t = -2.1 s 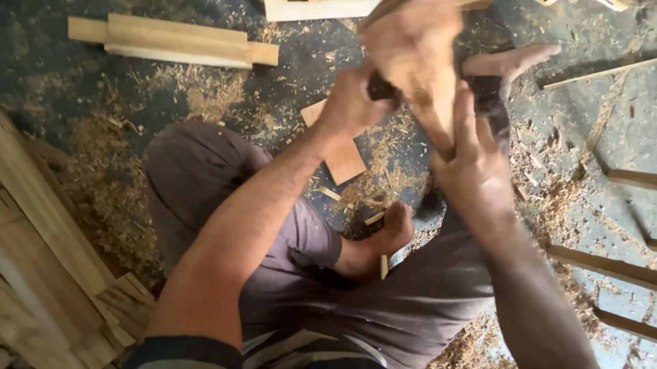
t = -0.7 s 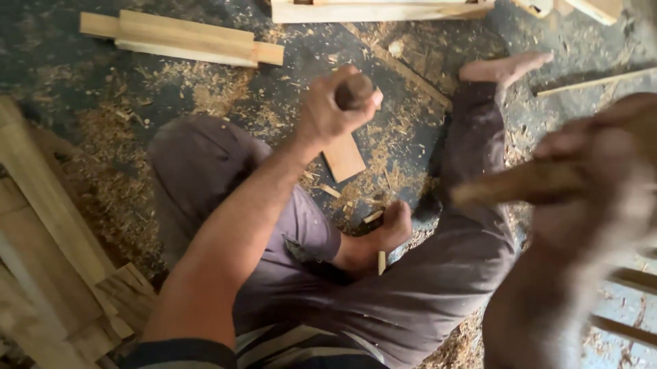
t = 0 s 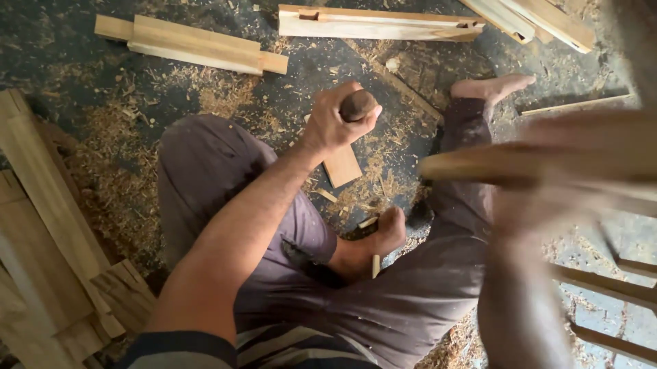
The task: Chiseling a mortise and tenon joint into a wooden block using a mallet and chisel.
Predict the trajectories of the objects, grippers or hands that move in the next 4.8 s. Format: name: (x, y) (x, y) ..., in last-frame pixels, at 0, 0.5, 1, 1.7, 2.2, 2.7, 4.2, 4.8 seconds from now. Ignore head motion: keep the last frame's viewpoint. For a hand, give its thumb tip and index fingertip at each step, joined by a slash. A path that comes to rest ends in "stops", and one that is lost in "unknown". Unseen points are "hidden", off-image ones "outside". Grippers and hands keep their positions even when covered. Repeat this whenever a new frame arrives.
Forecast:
wooden mallet: (565, 156) (583, 141) (405, 114) (458, 152) (515, 113) (492, 102) (414, 161) (429, 198)
chisel with dark wooden handle: (353, 109) (332, 87) (340, 91) (370, 60) (417, 60) (419, 69) (316, 81) (365, 142)
thin pale wood strip: hidden (326, 140) (326, 140) (326, 140) (326, 140) (326, 140) (326, 140) (315, 123)
left hand: (378, 110)/(365, 105) (362, 86)/(343, 92) (364, 95)/(351, 88) (408, 50)/(396, 27) (426, 75)/(420, 44) (423, 85)/(420, 59) (344, 66)/(332, 74) (299, 140)/(291, 112)
right hand: (416, 164)/(438, 120) (495, 168)/(511, 151) (413, 178)/(446, 124) (427, 206)/(449, 175) (468, 156)/(484, 146) (458, 130)/(471, 117) (414, 195)/(432, 172) (355, 174)/(349, 177)

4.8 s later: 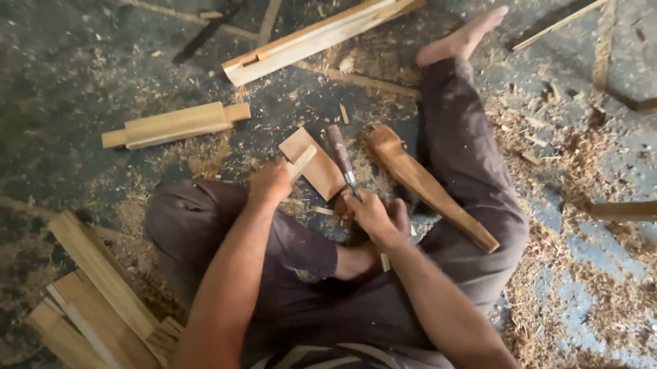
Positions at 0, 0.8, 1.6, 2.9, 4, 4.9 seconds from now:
wooden mallet: (426, 187) (426, 187) (426, 187) (426, 187) (419, 186) (519, 147)
chisel with dark wooden handle: (344, 164) (355, 169) (354, 167) (356, 163) (255, 132) (297, 143)
thin pale wood strip: (300, 165) (306, 180) (312, 172) (307, 172) (232, 210) (232, 210)
left hand: (293, 184)/(279, 164) (298, 203)/(287, 185) (297, 187)/(296, 176) (293, 177)/(291, 178) (270, 113)/(270, 123) (314, 143)/(307, 141)
right hand: (345, 196)/(342, 201) (357, 201)/(355, 204) (355, 198)/(352, 196) (356, 196)/(353, 192) (412, 217)/(423, 172) (514, 123)/(524, 88)

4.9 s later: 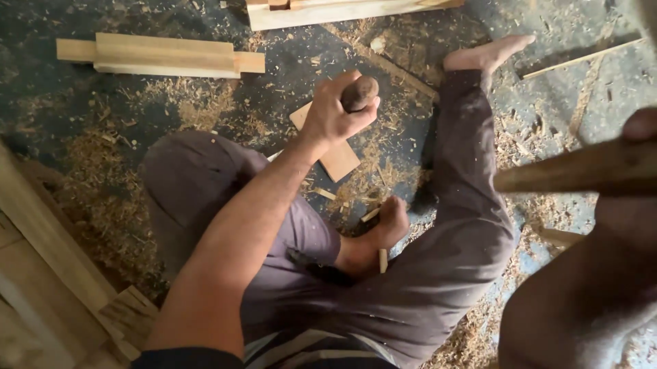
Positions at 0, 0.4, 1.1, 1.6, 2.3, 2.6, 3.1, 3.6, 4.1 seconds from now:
wooden mallet: (590, 169) (417, 101) (499, 132) (545, 144) (464, 119) (468, 120) (557, 180) (464, 65) (407, 84)
chisel with dark wooden handle: (355, 98) (359, 103) (386, 90) (386, 89) (365, 96) (359, 89) (351, 92) (351, 102) (350, 103)
left hand: (377, 105)/(367, 99) (381, 109)/(376, 99) (400, 102)/(394, 86) (402, 101)/(392, 91) (385, 103)/(374, 100) (381, 96)/(373, 87) (371, 100)/(360, 96) (373, 111)/(366, 104) (375, 107)/(367, 102)
right hand: (639, 151)/(650, 120) (416, 169)/(452, 107) (446, 139)/(470, 94) (525, 115)/(549, 123) (434, 177)/(470, 127) (433, 180)/(470, 131) (472, 151)/(482, 144) (442, 126)/(484, 78) (413, 145)/(444, 98)

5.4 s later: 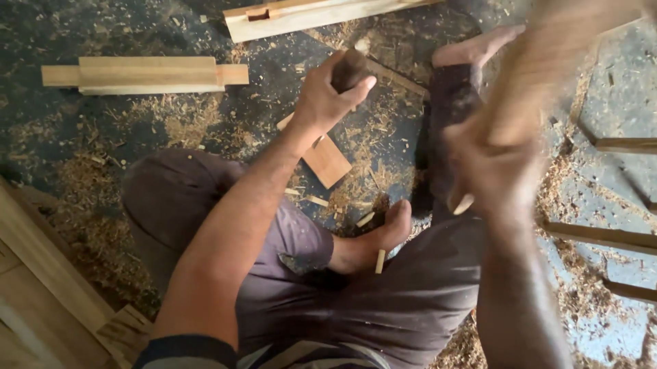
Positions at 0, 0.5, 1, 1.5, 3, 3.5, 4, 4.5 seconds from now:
wooden mallet: (524, 92) (458, 87) (532, 121) (544, 131) (550, 112) (398, 127) (420, 150) (511, 123)
chisel with dark wooden handle: (344, 80) (362, 78) (362, 82) (360, 85) (330, 109) (300, 95) (301, 84) (378, 81)
left hand: (371, 88)/(360, 68) (380, 90)/(368, 80) (385, 95)/(375, 78) (380, 95)/(371, 76) (349, 113)/(338, 109) (331, 88)/(322, 88) (332, 84)/(312, 96) (391, 95)/(380, 74)
right hand: (461, 130)/(468, 129) (429, 132)/(449, 91) (586, 76)/(558, 92) (570, 84)/(554, 98) (471, 133)/(479, 140) (393, 186)/(420, 148) (395, 199)/(405, 187) (483, 153)/(518, 105)

